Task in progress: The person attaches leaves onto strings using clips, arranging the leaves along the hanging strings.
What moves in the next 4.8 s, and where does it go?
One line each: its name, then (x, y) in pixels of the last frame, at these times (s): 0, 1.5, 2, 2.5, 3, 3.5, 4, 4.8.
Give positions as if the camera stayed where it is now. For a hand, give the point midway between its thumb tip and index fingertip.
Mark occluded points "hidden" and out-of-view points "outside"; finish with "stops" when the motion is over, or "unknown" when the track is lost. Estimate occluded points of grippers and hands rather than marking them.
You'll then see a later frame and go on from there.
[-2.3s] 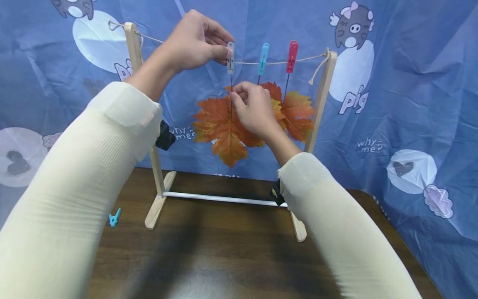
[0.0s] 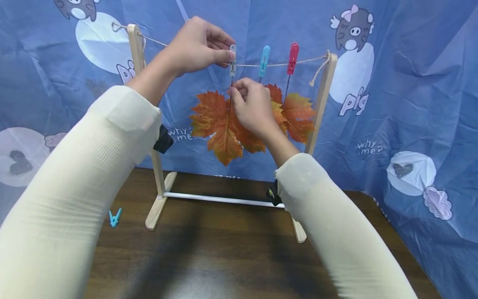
blue clothespin: (114, 218) (114, 218) (114, 218) (114, 218) (116, 219) (118, 218) (122, 217) (130, 213)
orange maple leaf: hidden (322, 211) (322, 211) (322, 211) (322, 211) (324, 210) (335, 213) (337, 217)
left hand: (233, 57) (179, 127) (152, 167) (131, 193) (123, 210) (125, 213) (128, 213) (132, 209)
right hand: (228, 93) (292, 162) (315, 193) (331, 221) (324, 229) (321, 235) (319, 234) (315, 230)

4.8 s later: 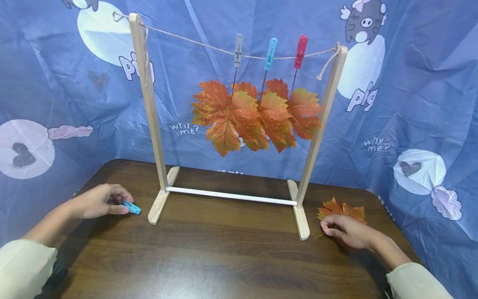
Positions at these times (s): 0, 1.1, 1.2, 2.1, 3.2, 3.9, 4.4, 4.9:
blue clothespin: (132, 208) (158, 189) (160, 187) (171, 165) (181, 106) (183, 54) (189, 23) (200, 31)
orange maple leaf: (342, 215) (308, 237) (301, 235) (245, 219) (208, 178) (207, 146) (207, 138) (206, 133)
left hand: (135, 204) (160, 187) (162, 184) (175, 160) (187, 101) (188, 46) (193, 16) (205, 24)
right hand: (319, 228) (282, 203) (276, 202) (239, 184) (204, 143) (204, 106) (201, 97) (204, 92)

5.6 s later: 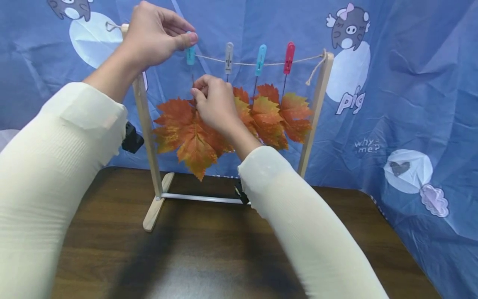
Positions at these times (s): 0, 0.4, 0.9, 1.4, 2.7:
orange maple leaf: (196, 135) (195, 131) (192, 125) (192, 123) (195, 120)
left hand: (196, 43) (197, 44) (196, 45) (198, 45) (187, 90)
right hand: (192, 92) (193, 88) (192, 82) (192, 81) (241, 108)

